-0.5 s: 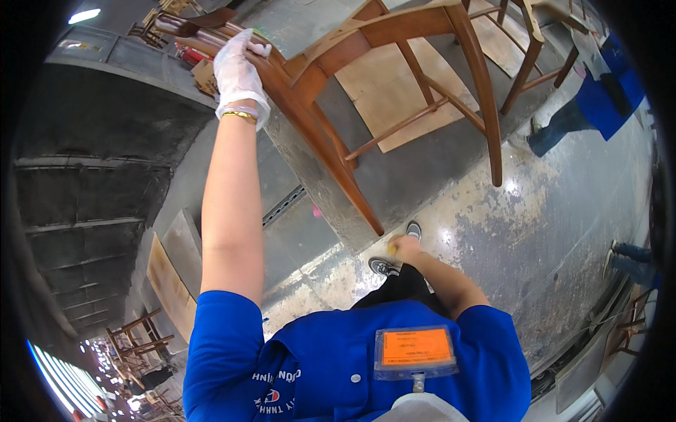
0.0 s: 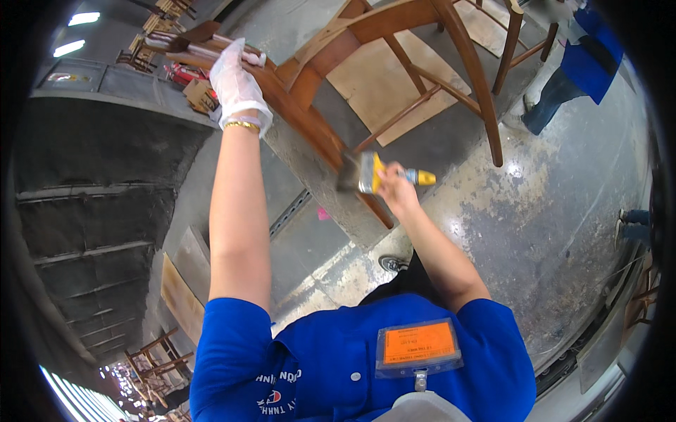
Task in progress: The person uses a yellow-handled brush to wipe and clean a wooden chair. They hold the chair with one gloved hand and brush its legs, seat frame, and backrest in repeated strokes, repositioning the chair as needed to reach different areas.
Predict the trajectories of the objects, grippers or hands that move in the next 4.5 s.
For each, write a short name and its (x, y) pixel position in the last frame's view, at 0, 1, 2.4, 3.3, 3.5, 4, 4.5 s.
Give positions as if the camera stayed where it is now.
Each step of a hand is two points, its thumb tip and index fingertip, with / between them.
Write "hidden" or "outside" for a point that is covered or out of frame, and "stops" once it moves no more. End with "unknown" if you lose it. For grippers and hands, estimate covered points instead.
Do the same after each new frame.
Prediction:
brown wooden chair: (322, 65) (349, 48) (380, 54) (417, 64) (403, 40) (341, 33) (331, 35)
yellow-handled brush: (375, 174) (501, 154) (515, 135) (511, 49) (466, 39) (490, 134) (496, 104)
left hand: (237, 43)/(246, 47) (232, 53)/(238, 68) (443, 78)/(427, 74) (333, 80)/(343, 105) (289, 20)/(297, 39) (263, 29)/(271, 36) (257, 20)/(260, 33)
right hand: (381, 174)/(391, 173) (502, 139)/(502, 143) (517, 132)/(523, 131) (533, 66)/(538, 67) (477, 43)/(485, 45) (493, 121)/(497, 121) (491, 111)/(493, 113)

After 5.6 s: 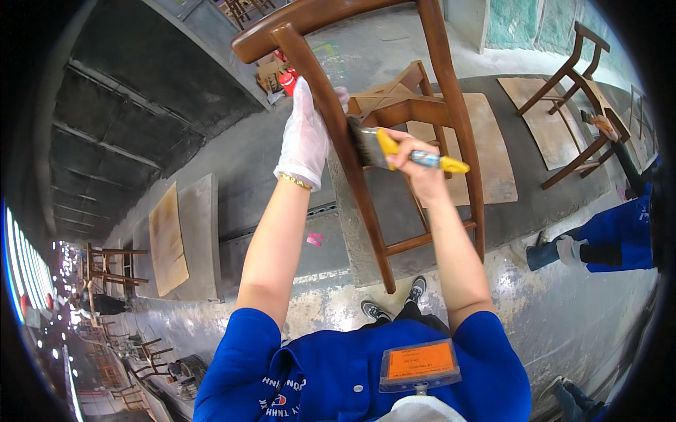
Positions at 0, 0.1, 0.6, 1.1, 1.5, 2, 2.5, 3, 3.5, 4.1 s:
brown wooden chair: (391, 111) (390, 108) (401, 109) (407, 113) (422, 113) (423, 111) (423, 110) (423, 122) (431, 120) (466, 165)
yellow-handled brush: (389, 150) (404, 130) (370, 207) (427, 280) (466, 286) (499, 39) (543, 68) (415, 13) (310, 70) (585, 177)
left hand: (297, 82)/(330, 84) (284, 78)/(332, 79) (331, 66)/(342, 72) (351, 56)/(351, 69) (365, 72)/(359, 83) (374, 89)/(368, 98) (373, 90)/(368, 101) (382, 97)/(377, 108) (374, 97)/(378, 93) (432, 172)/(429, 182)
right hand: (387, 157)/(396, 161) (400, 140)/(406, 144) (373, 225)/(373, 222) (431, 277)/(433, 279) (470, 281)/(471, 282) (500, 30)/(514, 36) (547, 75)/(554, 82) (425, 37)/(422, 32) (308, 93)/(304, 87) (586, 172)/(587, 180)

